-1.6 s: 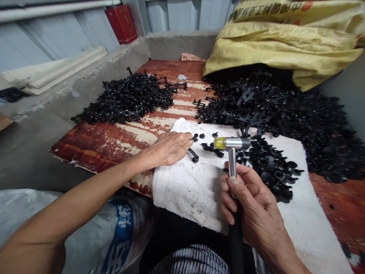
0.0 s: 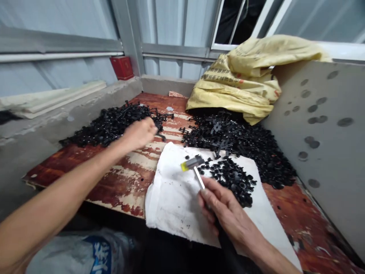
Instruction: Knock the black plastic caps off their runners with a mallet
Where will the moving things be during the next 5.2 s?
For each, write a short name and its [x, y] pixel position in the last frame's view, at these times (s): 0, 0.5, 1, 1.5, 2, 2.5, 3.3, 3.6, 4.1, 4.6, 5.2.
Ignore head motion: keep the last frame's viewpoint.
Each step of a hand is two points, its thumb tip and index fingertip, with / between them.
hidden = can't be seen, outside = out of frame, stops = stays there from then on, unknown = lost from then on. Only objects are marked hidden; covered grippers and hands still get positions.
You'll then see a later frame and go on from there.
mallet with yellow and black head: [203, 189] [213, 197] [228, 192] [220, 187] [215, 183] [219, 186] [214, 189] [212, 195] [213, 198] [214, 198] [216, 196]
black plastic branched runner: hidden hidden [203, 141] [198, 197] [196, 201] [191, 169] [192, 200] [190, 206] [189, 214] [198, 219] [201, 218]
left hand: [156, 128]/[152, 133] [221, 152]/[224, 152] [203, 138]/[201, 136] [187, 205]/[191, 199] [203, 197]/[198, 204] [196, 167]/[194, 170] [200, 197]/[195, 202] [198, 214]/[196, 216] [204, 219]/[196, 220] [205, 206]/[198, 200] [198, 177]/[194, 184]
right hand: [198, 185]/[194, 184] [214, 191]/[202, 183] [228, 189]/[214, 181] [212, 181]/[211, 183] [205, 178]/[204, 180] [211, 180]/[211, 183] [203, 183]/[205, 188] [198, 190]/[202, 196] [198, 194]/[200, 197] [201, 194]/[201, 197] [204, 192]/[203, 196]

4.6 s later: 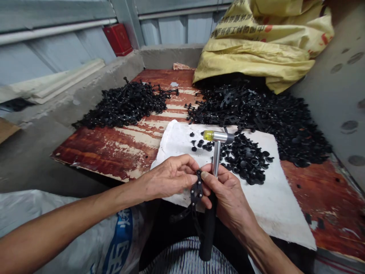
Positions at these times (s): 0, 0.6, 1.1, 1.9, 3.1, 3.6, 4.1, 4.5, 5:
mallet with yellow and black head: [215, 174] [217, 172] [216, 171] [217, 171] [215, 169] [222, 171] [214, 167] [220, 208] [236, 247]
black plastic branched runner: [196, 193] [200, 192] [199, 191] [195, 185] [179, 166] [174, 154] [193, 176] [197, 231] outside
left hand: [204, 181]/[198, 176] [199, 153]/[195, 160] [190, 140]/[192, 145] [200, 185]/[198, 196] [187, 162]/[184, 170] [186, 145]/[185, 150] [203, 173]/[203, 160] [213, 204]/[203, 208] [224, 245]/[216, 239]
right hand: [199, 169]/[201, 173] [204, 168]/[203, 172] [204, 168]/[203, 170] [202, 168]/[206, 173] [201, 166]/[200, 160] [211, 166]/[210, 162] [202, 159]/[202, 158] [204, 207]/[206, 206] [216, 243]/[225, 252]

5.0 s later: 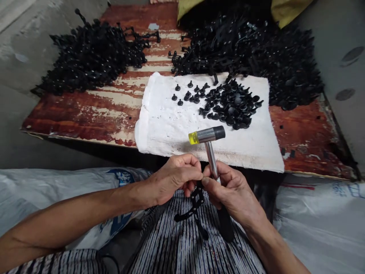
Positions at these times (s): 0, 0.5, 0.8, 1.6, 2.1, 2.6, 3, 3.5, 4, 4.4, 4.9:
mallet with yellow and black head: [215, 175] [214, 178] [225, 171] [266, 191] [259, 192] [246, 194] [244, 190] [263, 170] [252, 141] [242, 137] [238, 140]
black plastic branched runner: [197, 199] [198, 204] [219, 201] [249, 213] [243, 216] [231, 224] [226, 214] [194, 163] [154, 107] stops
left hand: [205, 175]/[199, 173] [202, 180]/[199, 178] [212, 182]/[205, 176] [246, 189]/[238, 187] [237, 188]/[231, 189] [225, 192]/[220, 193] [219, 183]/[213, 185] [218, 146]/[200, 151] [164, 97]/[160, 97] stops
right hand: [198, 176]/[205, 181] [198, 180]/[205, 185] [207, 173]/[211, 175] [254, 184]/[243, 183] [247, 185]/[239, 185] [232, 189]/[228, 192] [229, 188]/[224, 189] [250, 160]/[238, 152] [239, 132]/[233, 134] [228, 129]/[225, 133] [225, 131]/[223, 135]

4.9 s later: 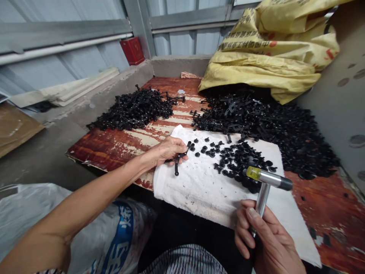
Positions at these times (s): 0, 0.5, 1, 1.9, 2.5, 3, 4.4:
mallet with yellow and black head: [258, 215] [257, 215] [236, 187] [212, 156] [211, 157] [214, 153] [235, 189]
black plastic branched runner: [177, 158] [177, 158] [176, 155] [175, 155] [175, 156] [180, 161] [185, 139]
left hand: [187, 149]/[186, 150] [187, 150]/[186, 151] [186, 151]/[186, 151] [186, 151]/[185, 151] [185, 151]/[184, 152] [190, 159]/[186, 162] [194, 143]/[190, 146]
right hand: [245, 203]/[242, 202] [245, 204]/[240, 202] [232, 189]/[226, 168] [214, 163]/[201, 142] [215, 166]/[202, 143] [200, 152]/[202, 154] [224, 183]/[225, 187]

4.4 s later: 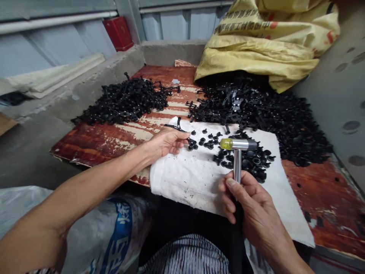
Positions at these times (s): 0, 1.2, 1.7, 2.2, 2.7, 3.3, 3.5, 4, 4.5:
mallet with yellow and black head: [237, 181] [233, 180] [223, 161] [228, 159] [238, 160] [236, 176] [238, 175] stops
black plastic branched runner: [182, 132] [184, 131] [182, 131] [183, 130] [182, 129] [181, 147] stops
left hand: [191, 135]/[187, 139] [193, 136]/[188, 138] [192, 136]/[188, 138] [192, 137]/[188, 140] [191, 138]/[188, 139] [192, 150]/[193, 146] [194, 143]/[194, 146] stops
right hand: [226, 176]/[225, 180] [225, 176]/[220, 178] [225, 168]/[208, 142] [229, 168]/[213, 138] [234, 164]/[228, 139] [235, 173]/[229, 157] [235, 171]/[230, 155] [240, 171]/[234, 156] [239, 170]/[235, 155]

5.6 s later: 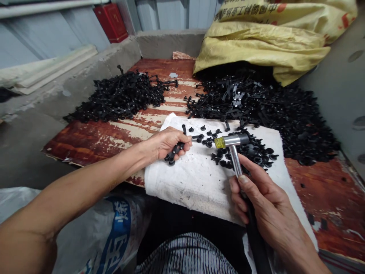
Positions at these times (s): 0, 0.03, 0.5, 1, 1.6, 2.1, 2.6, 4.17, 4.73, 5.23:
mallet with yellow and black head: [239, 176] [239, 176] [234, 155] [229, 152] [220, 151] [237, 159] [236, 177] [228, 144] [217, 132] [220, 131]
black plastic branched runner: [179, 145] [179, 145] [177, 144] [178, 145] [179, 145] [175, 141] [176, 138] stops
left hand: [191, 141]/[191, 144] [190, 141]/[190, 144] [190, 141]/[189, 144] [189, 141]/[189, 143] [188, 143]/[189, 144] [184, 133]/[181, 138] [187, 132]/[184, 139] [189, 136]/[181, 138] [186, 136]/[183, 139] [188, 136]/[184, 141]
right hand: [238, 173]/[234, 154] [238, 173]/[233, 154] [230, 160]/[222, 136] [227, 156]/[217, 131] [226, 155]/[208, 132] [236, 158]/[229, 135] [237, 174]/[230, 154] [226, 146]/[215, 124] [215, 132]/[204, 109] [216, 133]/[202, 115]

